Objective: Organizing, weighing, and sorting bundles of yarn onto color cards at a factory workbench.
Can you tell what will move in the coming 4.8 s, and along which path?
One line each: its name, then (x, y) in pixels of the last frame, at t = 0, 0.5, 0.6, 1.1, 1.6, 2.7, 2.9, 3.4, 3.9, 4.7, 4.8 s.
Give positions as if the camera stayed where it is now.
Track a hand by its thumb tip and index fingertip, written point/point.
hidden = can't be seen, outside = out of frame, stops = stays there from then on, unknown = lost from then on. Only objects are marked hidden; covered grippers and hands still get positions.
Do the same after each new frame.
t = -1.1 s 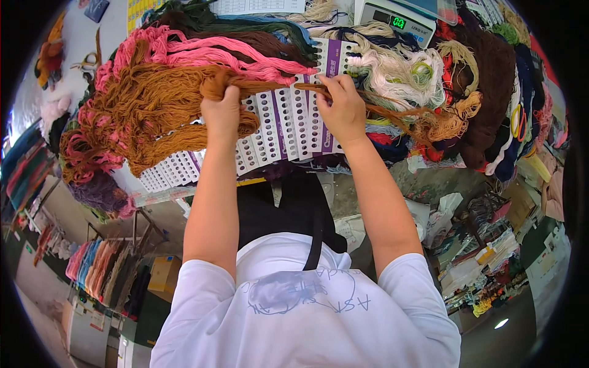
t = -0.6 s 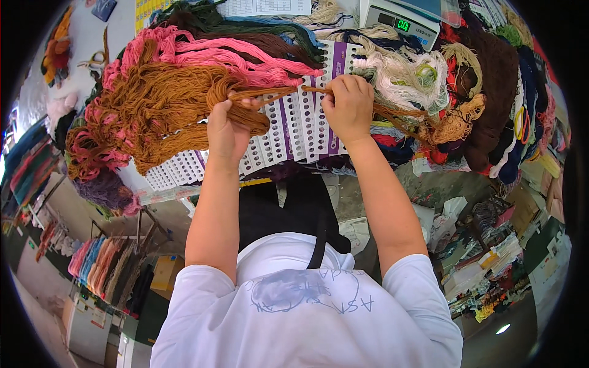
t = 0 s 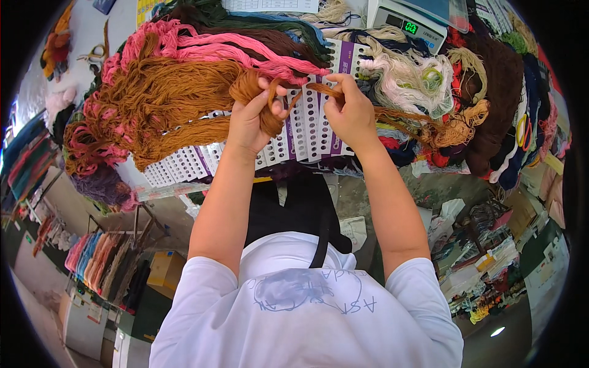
golden-brown yarn bundle: (198, 97) (196, 99) (196, 99) (195, 96) (220, 94) (172, 116) (135, 119) (133, 179) (126, 192) (227, 81) (230, 81)
white and purple perforated color card: (339, 97) (338, 97) (338, 97) (338, 97) (342, 77) (336, 97) (333, 98) (335, 107) (335, 107) (343, 100) (343, 98)
left hand: (264, 90)/(264, 84) (263, 102)/(259, 98) (262, 102)/(258, 98) (252, 104)/(253, 96) (308, 102)/(298, 95) (135, 121)/(135, 127) (85, 127)/(85, 133) (121, 194)/(137, 117) (93, 183)/(107, 147) (317, 79)/(321, 77) (318, 76)/(320, 80)
right hand: (333, 99)/(333, 81) (330, 98)/(332, 80) (330, 98)/(331, 80) (329, 97)/(328, 78) (327, 101)/(324, 83) (317, 83)/(321, 76) (314, 84)/(319, 77) (282, 122)/(283, 109) (465, 185)/(455, 195) (335, 77)/(334, 81) (334, 76)/(333, 79)

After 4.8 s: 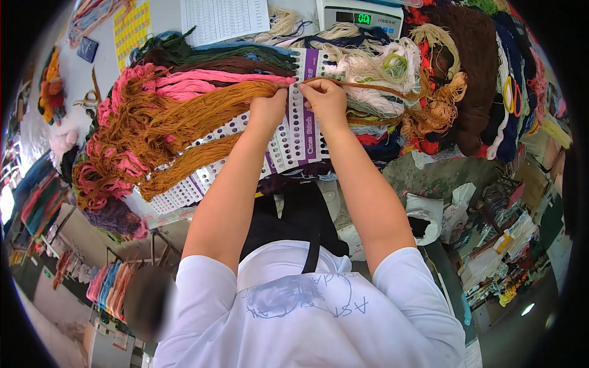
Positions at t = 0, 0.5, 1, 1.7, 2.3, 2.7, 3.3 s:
golden-brown yarn bundle: (207, 110) (211, 113) (195, 119) (208, 111) (178, 136) (108, 167) (92, 349)
left hand: (286, 90)/(290, 93) (293, 93)/(289, 102) (219, 93)/(228, 91) (240, 108)/(229, 108) (147, 142)/(146, 143) (83, 169)/(80, 167) (103, 363)/(71, 364)
right hand: (301, 86)/(302, 89) (303, 101)/(302, 96) (322, 96)/(321, 87) (306, 95)/(306, 89) (300, 95)/(303, 92) (298, 96)/(297, 87) (101, 323)/(99, 316)

